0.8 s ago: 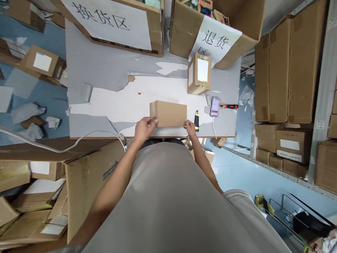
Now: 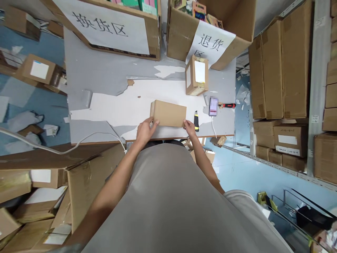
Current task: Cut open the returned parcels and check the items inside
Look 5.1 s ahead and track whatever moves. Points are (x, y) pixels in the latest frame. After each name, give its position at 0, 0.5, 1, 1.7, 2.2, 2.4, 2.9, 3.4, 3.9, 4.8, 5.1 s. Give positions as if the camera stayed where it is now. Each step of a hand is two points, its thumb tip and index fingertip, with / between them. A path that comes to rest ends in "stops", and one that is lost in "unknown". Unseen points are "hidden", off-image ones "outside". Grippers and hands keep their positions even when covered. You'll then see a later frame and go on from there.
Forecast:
long cardboard parcel with white labels: (168, 114) (150, 112) (161, 114) (156, 122) (162, 119) (162, 119) (162, 119) (162, 119) (156, 121) stops
upright cardboard parcel with yellowish tape: (197, 75) (197, 75) (197, 75) (197, 75) (197, 75) (197, 74) (189, 72) (183, 72) stops
yellow and black utility knife: (196, 121) (196, 121) (196, 121) (196, 121) (196, 121) (196, 121) (196, 121) (196, 121) (190, 118) (151, 123) (150, 121)
left hand: (158, 122)/(156, 119) (134, 123)/(136, 123) (149, 121)/(148, 122) (142, 122)/(141, 119) (160, 104)/(159, 101) (176, 98)/(180, 92) (178, 102)/(181, 97) (148, 109)/(145, 103) (146, 121)/(144, 115) (147, 125)/(148, 117) (147, 124)/(148, 117)
right hand: (183, 118)/(182, 121) (154, 126)/(153, 120) (175, 124)/(176, 116) (174, 119)/(175, 120) (189, 99)/(197, 95) (189, 86)/(203, 82) (184, 89)/(193, 81) (191, 111)/(200, 105) (188, 119)/(189, 114) (153, 124)/(151, 120) (152, 122)/(151, 119)

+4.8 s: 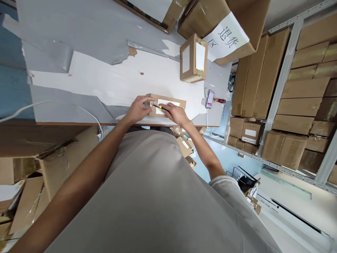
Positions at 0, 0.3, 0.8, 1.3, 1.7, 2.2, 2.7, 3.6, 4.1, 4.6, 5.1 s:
long cardboard parcel with white labels: (166, 105) (166, 106) (168, 106) (174, 107) (174, 107) (179, 108) (190, 107) (194, 106) stops
yellow and black utility knife: (162, 108) (161, 106) (187, 108) (196, 111) (188, 112) (195, 107) (198, 104) (186, 114) (186, 117) (186, 115) (188, 121)
left hand: (154, 109)/(154, 101) (154, 109)/(153, 100) (155, 106)/(150, 99) (155, 106)/(149, 100) (149, 105)/(147, 100) (149, 107)/(144, 101) (175, 102)/(172, 99) (180, 102)/(178, 100) (179, 102)/(177, 100) stops
right hand: (163, 110)/(159, 104) (163, 107)/(158, 104) (178, 108)/(176, 108) (193, 111)/(185, 109) (185, 112)/(180, 110) (191, 106)/(185, 106) (196, 105)/(193, 100) (184, 115)/(181, 108) (188, 121)/(183, 120) (185, 118)/(182, 114) (190, 123)/(186, 123)

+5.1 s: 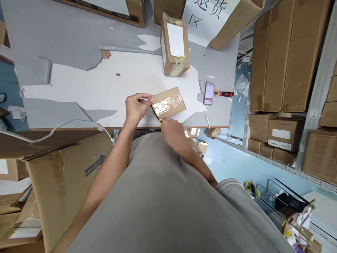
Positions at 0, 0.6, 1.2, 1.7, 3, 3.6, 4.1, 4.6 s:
long cardboard parcel with white labels: (168, 104) (153, 108) (148, 108) (147, 108) (148, 110) (150, 110) (139, 114) (166, 108)
yellow and black utility knife: (161, 121) (174, 109) (171, 110) (169, 111) (167, 108) (171, 121) (169, 112) (167, 112)
left hand: (153, 100)/(152, 97) (134, 101)/(134, 97) (161, 106)/(163, 103) (162, 107)/(163, 105) (164, 106)/(163, 106) (164, 106)/(161, 108) (139, 113)/(140, 107) (157, 112)/(151, 102)
right hand: (166, 124)/(164, 123) (171, 108)/(171, 106) (169, 112)/(167, 107) (167, 112)/(165, 105) (168, 114)/(168, 105) (172, 127)/(171, 122) (165, 105)/(164, 109) unknown

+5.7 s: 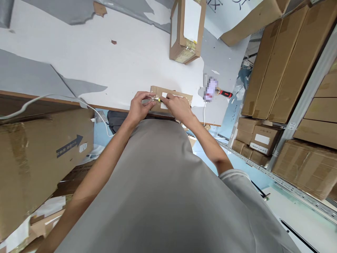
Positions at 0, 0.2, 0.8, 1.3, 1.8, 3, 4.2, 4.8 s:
long cardboard parcel with white labels: (171, 102) (171, 100) (172, 101) (155, 99) (147, 94) (150, 95) (171, 92) (173, 91)
yellow and black utility knife: (162, 100) (172, 101) (198, 110) (185, 108) (188, 111) hidden (183, 93) (184, 97)
left hand: (157, 103)/(153, 96) (156, 101)/(153, 95) (156, 101)/(155, 95) (139, 93)/(135, 88) (129, 84)/(121, 84) (137, 87)/(129, 86) (150, 99)/(147, 100) (158, 83)/(156, 80)
right hand: (167, 102)/(161, 100) (165, 101)/(160, 98) (199, 112)/(191, 108) (185, 110)/(177, 105) (189, 113)/(186, 108) unknown

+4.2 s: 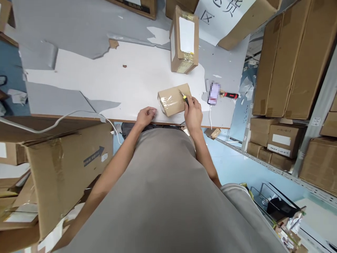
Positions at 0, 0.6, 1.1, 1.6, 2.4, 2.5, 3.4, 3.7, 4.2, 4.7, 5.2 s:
long cardboard parcel with white labels: (174, 100) (175, 99) (176, 98) (177, 99) (161, 102) (160, 104) (159, 102) (161, 103) (150, 107) (160, 106) (168, 107)
yellow and black utility knife: (185, 100) (186, 104) (167, 106) (166, 114) (182, 105) (180, 107) (178, 103) (179, 112) (183, 106) (177, 108) (170, 109)
left hand: (156, 108)/(154, 110) (162, 94)/(160, 91) (161, 93)/(160, 92) (160, 94)/(160, 93) (143, 94)/(143, 92) (150, 96)/(151, 91) (172, 105)/(173, 99) (173, 105)/(175, 99) (152, 110)/(150, 103) (145, 111)/(140, 102) (152, 111)/(150, 104)
right hand: (186, 102)/(185, 95) (182, 106)/(183, 98) (165, 108)/(167, 102) (171, 120)/(167, 118) (181, 106)/(180, 105) (178, 108)/(177, 107) (178, 107)/(176, 101) (182, 117)/(178, 115) (183, 102)/(181, 104) unknown

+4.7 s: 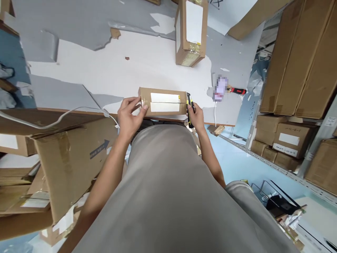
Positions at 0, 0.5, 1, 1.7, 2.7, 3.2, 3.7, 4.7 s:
long cardboard parcel with white labels: (163, 102) (171, 102) (172, 102) (171, 101) (174, 104) (174, 104) (155, 99) (177, 101)
yellow and black utility knife: (181, 103) (173, 105) (162, 103) (161, 100) (205, 109) (202, 108) (183, 108) (197, 109)
left hand: (147, 106)/(143, 97) (155, 106)/(153, 99) (156, 106)/(154, 98) (156, 104)/(152, 97) (157, 105)/(157, 98) (156, 104)/(155, 97) (130, 99)/(127, 95) (158, 101)/(155, 97)

